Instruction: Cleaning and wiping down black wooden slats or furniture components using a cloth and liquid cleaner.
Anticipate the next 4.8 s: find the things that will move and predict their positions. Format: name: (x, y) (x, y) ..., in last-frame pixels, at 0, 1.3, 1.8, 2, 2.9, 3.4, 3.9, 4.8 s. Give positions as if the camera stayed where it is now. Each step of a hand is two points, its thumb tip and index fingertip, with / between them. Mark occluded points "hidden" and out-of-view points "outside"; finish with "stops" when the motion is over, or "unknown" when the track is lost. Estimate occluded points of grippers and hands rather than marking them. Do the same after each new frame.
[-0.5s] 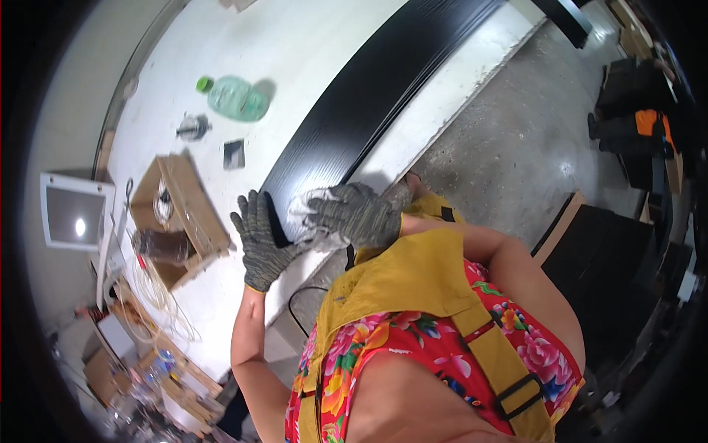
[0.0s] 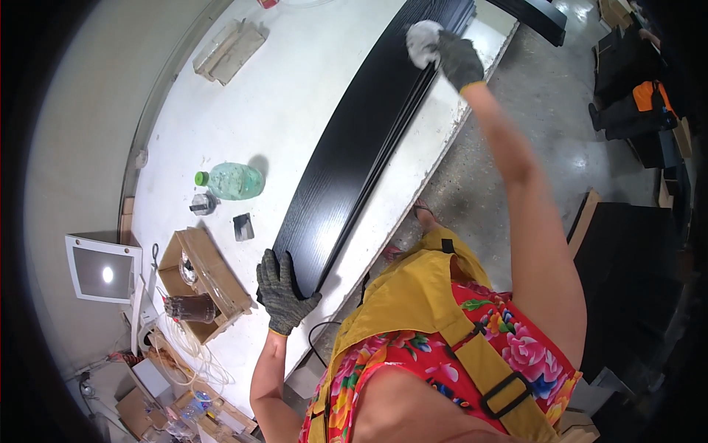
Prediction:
white-grey cleaning cloth: (424, 43) (345, 168) outside (362, 87) outside (442, 6) outside (315, 205)
long black wooden slat: (360, 138) (360, 138) (360, 138) (360, 138) (368, 133) (368, 158) (357, 163) (347, 214)
left hand: (317, 296)/(284, 254) (347, 227)/(307, 181) (347, 230)/(305, 187) (324, 217)/(286, 196) (266, 318)/(267, 317) (246, 343)/(247, 337) (244, 361)/(259, 359) (264, 324)/(266, 314)
right hand: (433, 52)/(433, 42) (368, 154)/(344, 143) outside (372, 83)/(364, 70) outside (446, 2)/outside outside (327, 203)/(316, 187)

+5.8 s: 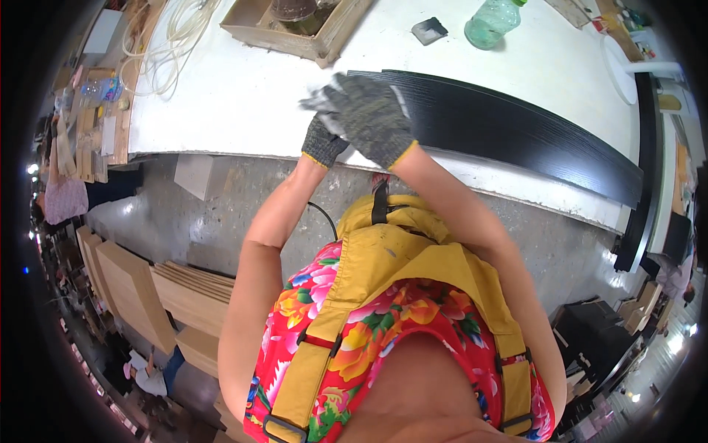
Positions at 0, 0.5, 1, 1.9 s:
white-grey cleaning cloth: (330, 105) (481, 122) (455, 126) (570, 206)
long black wooden slat: (487, 122) (544, 142) (550, 141) (570, 150)
green plastic bottle: (492, 22) (492, 22) (486, 8) (544, 195)
left hand: (354, 126)/(356, 106) (396, 49)/(386, 12) (487, 22)/outside (539, 203)/(541, 187)
right hand: (331, 118)/(333, 93) (474, 130)/(497, 111) (451, 145)/(461, 119) (562, 199)/(570, 187)

